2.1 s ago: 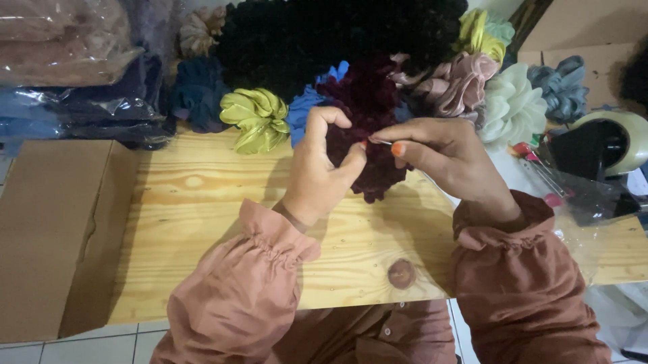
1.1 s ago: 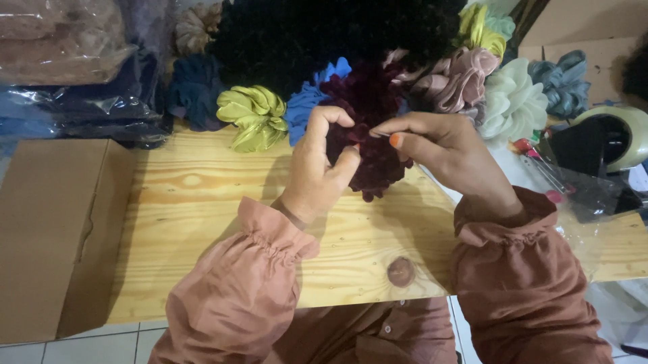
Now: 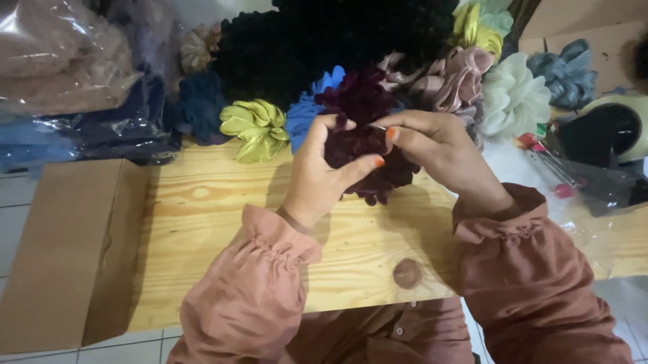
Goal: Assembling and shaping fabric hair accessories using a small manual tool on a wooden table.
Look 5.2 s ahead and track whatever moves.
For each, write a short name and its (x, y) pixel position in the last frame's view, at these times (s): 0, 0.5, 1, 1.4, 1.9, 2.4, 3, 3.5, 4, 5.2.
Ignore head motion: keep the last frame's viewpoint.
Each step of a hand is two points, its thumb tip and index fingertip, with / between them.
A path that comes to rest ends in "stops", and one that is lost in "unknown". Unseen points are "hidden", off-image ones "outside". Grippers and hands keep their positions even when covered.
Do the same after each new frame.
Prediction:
small thin metal tool: (380, 127) (379, 131) (381, 128) (381, 131) (372, 147) (370, 146) (363, 141) (366, 132) (366, 139) (371, 144)
left hand: (370, 154)/(352, 123) (346, 138)/(348, 131) (342, 138)/(344, 132) (337, 150)/(333, 117) (340, 150)/(334, 110) (340, 143)/(330, 125) (345, 149)/(334, 124) (355, 140)/(337, 123) (354, 145)/(339, 123) (350, 145)/(339, 124)
right hand: (385, 129)/(371, 137) (385, 131)/(372, 140) (393, 134)/(378, 122) (390, 136)/(376, 126) (378, 152)/(362, 144) (379, 148)/(362, 145) (374, 146)/(360, 137) (374, 135)/(360, 137) (376, 144)/(363, 134) (380, 146)/(362, 125)

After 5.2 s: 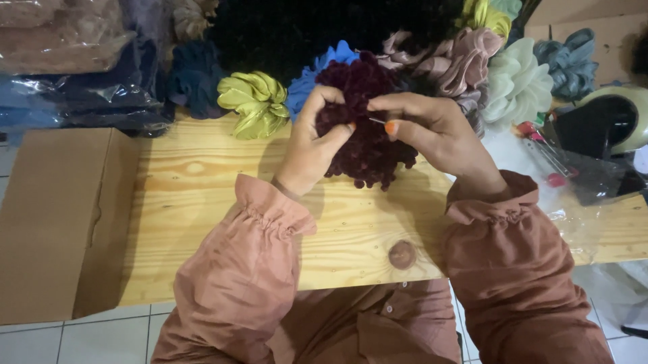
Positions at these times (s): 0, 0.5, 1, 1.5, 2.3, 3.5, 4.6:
burgundy ruffled scrunchie: (363, 120) (365, 120) (365, 120) (367, 125) (373, 119) (368, 121) (365, 101)
small thin metal tool: (378, 120) (388, 111) (382, 112) (386, 113) (386, 108) (375, 105) (389, 93)
left hand: (355, 122)/(345, 98) (350, 127)/(347, 110) (346, 125)/(345, 108) (350, 117)/(338, 107) (344, 130)/(341, 109) (354, 120)/(333, 93) (361, 103)/(354, 98)
right hand: (387, 123)/(369, 100) (398, 116)/(380, 104) (391, 118)/(375, 104) (394, 116)/(379, 106) (399, 113)/(384, 100) (386, 112)/(373, 101) (401, 96)/(385, 87)

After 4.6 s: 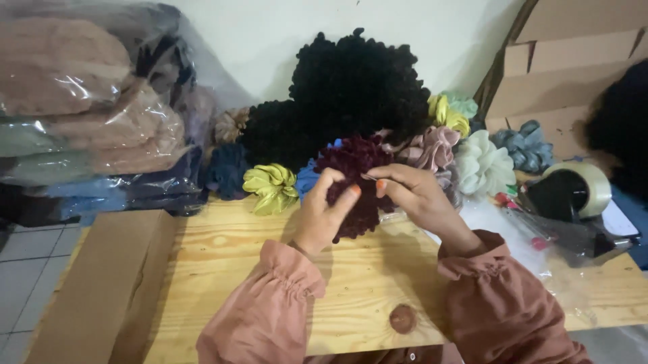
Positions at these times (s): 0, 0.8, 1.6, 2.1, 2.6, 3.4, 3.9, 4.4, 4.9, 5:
small thin metal tool: (371, 179) (366, 186) (365, 192) (366, 190) (367, 188) (363, 202) (366, 194) (374, 191) (376, 185) (377, 186)
left hand: (352, 186)/(347, 182) (350, 194)/(337, 181) (356, 194)/(344, 180) (351, 197)/(342, 179) (343, 197)/(332, 177) (350, 200)/(335, 180) (347, 188)/(330, 177) (338, 193)/(326, 170) (348, 202)/(349, 197) (349, 197)/(348, 205)
right hand: (379, 181)/(367, 174) (372, 192)/(362, 185) (373, 196)/(362, 186) (375, 195)/(364, 188) (377, 194)/(365, 187) (371, 204)/(356, 190) (374, 196)/(362, 190) (382, 192)/(371, 186) stops

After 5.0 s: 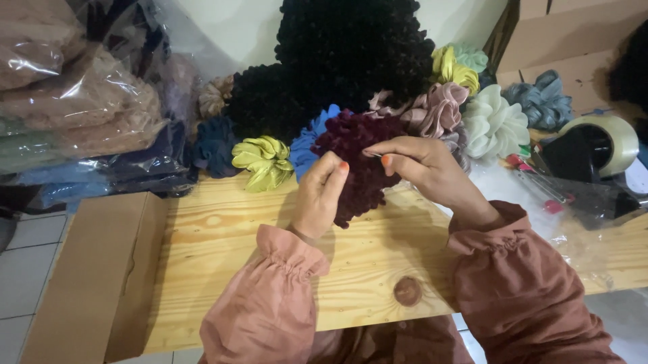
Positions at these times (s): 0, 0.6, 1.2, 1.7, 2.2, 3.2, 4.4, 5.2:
burgundy ruffled scrunchie: (355, 163) (360, 162) (356, 162) (358, 163) (355, 164) (350, 158) (362, 152) (364, 155)
left hand: (346, 168)/(346, 176) (367, 177)/(349, 179) (342, 168)/(332, 158) (364, 175)/(336, 164) (342, 162)/(330, 161) (330, 164)/(324, 143) (353, 166)/(357, 154) (367, 162)/(353, 154)

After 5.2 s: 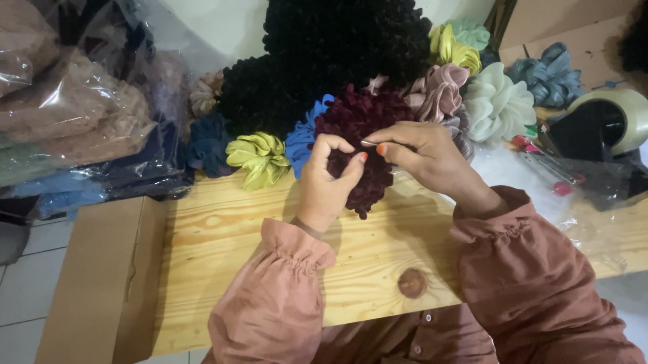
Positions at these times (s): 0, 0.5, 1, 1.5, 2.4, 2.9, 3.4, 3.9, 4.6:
left hand: (364, 154)/(348, 146) (354, 156)/(363, 139) (360, 159)/(356, 148) (353, 153)/(309, 105) (352, 155)/(330, 123) (350, 148)/(339, 141) (355, 156)/(347, 132) (347, 158)/(350, 146) (340, 150)/(343, 146)
right hand: (380, 146)/(366, 139) (386, 134)/(367, 125) (380, 144)/(365, 132) (383, 137)/(369, 131) (380, 138)/(365, 137) (377, 149)/(364, 142) (378, 141)/(362, 134) stops

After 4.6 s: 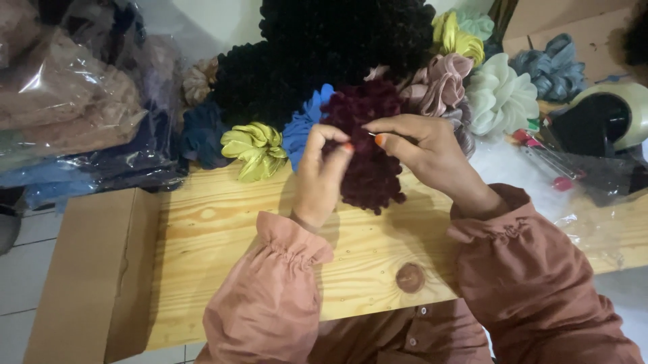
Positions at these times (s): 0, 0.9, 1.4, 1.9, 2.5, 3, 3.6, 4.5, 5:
burgundy ruffled scrunchie: (364, 143) (361, 146) (357, 144) (354, 144) (366, 147) (349, 135) (354, 135) (355, 140) (359, 140)
small thin metal tool: (372, 133) (376, 128) (378, 127) (375, 128) (366, 139) (365, 149) (372, 135) (368, 149) (369, 144)
left hand: (340, 142)/(344, 138) (345, 161)/(346, 143) (347, 158)/(349, 150) (340, 141)/(314, 116) (340, 128)/(343, 130) (367, 155)/(338, 128) (366, 159)/(341, 129) (346, 148)/(346, 118) (340, 143)/(348, 135)

